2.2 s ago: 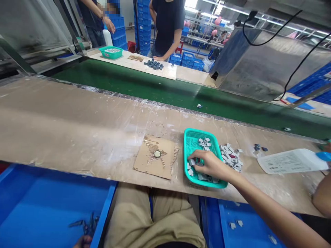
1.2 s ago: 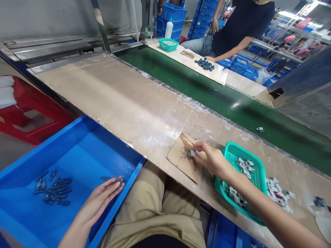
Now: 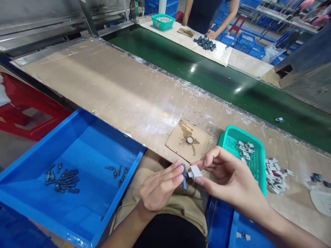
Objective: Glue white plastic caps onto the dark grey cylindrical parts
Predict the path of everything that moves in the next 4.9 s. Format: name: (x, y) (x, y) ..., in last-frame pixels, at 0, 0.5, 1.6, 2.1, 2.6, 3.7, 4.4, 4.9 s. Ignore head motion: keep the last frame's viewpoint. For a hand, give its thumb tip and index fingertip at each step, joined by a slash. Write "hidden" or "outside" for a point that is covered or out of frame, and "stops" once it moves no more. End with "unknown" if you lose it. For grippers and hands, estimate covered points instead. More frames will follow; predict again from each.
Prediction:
white plastic cap: (195, 172) (195, 166) (246, 99) (268, 105) stops
dark grey cylindrical part: (184, 177) (188, 174) (244, 99) (265, 105) stops
white plastic cap: hidden hidden hidden hidden (234, 154) (188, 138) (191, 168) (195, 162)
dark grey cylindrical part: hidden hidden hidden hidden hidden (161, 159) (187, 169) (184, 166)
right hand: (197, 180)/(209, 170) (196, 177)/(206, 166) (243, 102)/(249, 100) (236, 151)/(233, 146) (229, 157)/(225, 155) (193, 141)/(193, 136) (198, 174)/(217, 172) (201, 171)/(223, 174)

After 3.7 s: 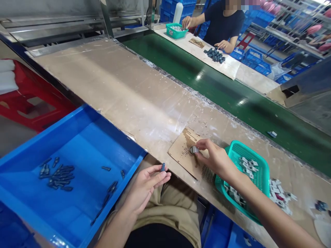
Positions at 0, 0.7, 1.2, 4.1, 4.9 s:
white plastic cap: (194, 149) (200, 186) (204, 180) (280, 126) (280, 126)
dark grey cylindrical part: (163, 167) (189, 181) (186, 178) (277, 127) (277, 127)
white plastic cap: hidden hidden hidden (235, 169) (194, 150)
dark grey cylindrical part: hidden hidden hidden (115, 183) (180, 176)
left hand: (166, 171)/(167, 167) (192, 182)/(195, 181) (195, 184)/(188, 180) (121, 182)/(121, 176) (180, 175)/(182, 170)
right hand: (198, 152)/(198, 147) (203, 191)/(224, 192) (207, 188)/(232, 195) (237, 169)/(230, 162) (197, 154)/(196, 149)

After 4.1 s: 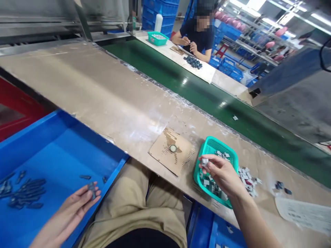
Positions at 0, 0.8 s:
white plastic cap: (205, 162) (172, 149)
dark grey cylindrical part: (92, 191) (157, 174)
left hand: (99, 189)/(99, 183) (156, 172)/(159, 168)
right hand: (206, 161)/(202, 156) (174, 152)/(174, 147)

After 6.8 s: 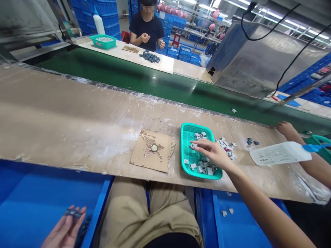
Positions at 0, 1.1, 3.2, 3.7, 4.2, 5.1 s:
white plastic cap: (193, 145) (141, 155) (194, 99) stops
dark grey cylindrical part: (73, 214) (139, 180) (192, 104) stops
white plastic cap: hidden hidden hidden (197, 135) (192, 140) (149, 151)
dark grey cylindrical part: hidden hidden hidden hidden (58, 228) (115, 188)
left hand: (73, 216)/(73, 209) (134, 186)/(130, 185) unknown
right hand: (194, 147)/(189, 143) (150, 154)/(153, 151) (199, 139)/(197, 136) (199, 139)/(196, 138) (192, 138)/(194, 137) (155, 150)/(151, 144)

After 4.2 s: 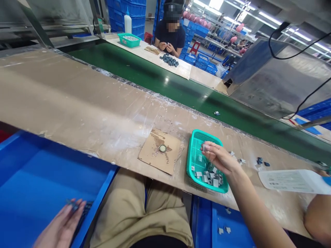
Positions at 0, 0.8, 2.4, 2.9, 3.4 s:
white plastic cap: (204, 147) (159, 150) (205, 107) stops
dark grey cylindrical part: (73, 205) (126, 178) (207, 105) stops
white plastic cap: hidden hidden hidden (205, 142) (192, 141)
left hand: (66, 207)/(72, 198) (132, 180)/(133, 175) unknown
right hand: (205, 146)/(205, 145) (164, 151)/(161, 144) (206, 110)/(206, 110) (204, 144)/(203, 145) (194, 140)/(194, 136)

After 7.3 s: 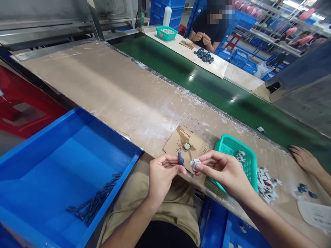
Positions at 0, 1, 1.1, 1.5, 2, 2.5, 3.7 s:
white plastic cap: (196, 164) (252, 107) (262, 115) stops
dark grey cylindrical part: (181, 160) (250, 108) (259, 116) stops
white plastic cap: hidden hidden hidden hidden (236, 159) (191, 145) (191, 165)
dark grey cylindrical part: hidden hidden hidden hidden hidden (150, 167) (186, 168)
right hand: (196, 166)/(197, 163) (244, 110)/(247, 112) (237, 143)/(243, 146) (237, 168)/(237, 170) (232, 160)/(231, 156) (193, 147)/(190, 140) (191, 166)/(191, 159)

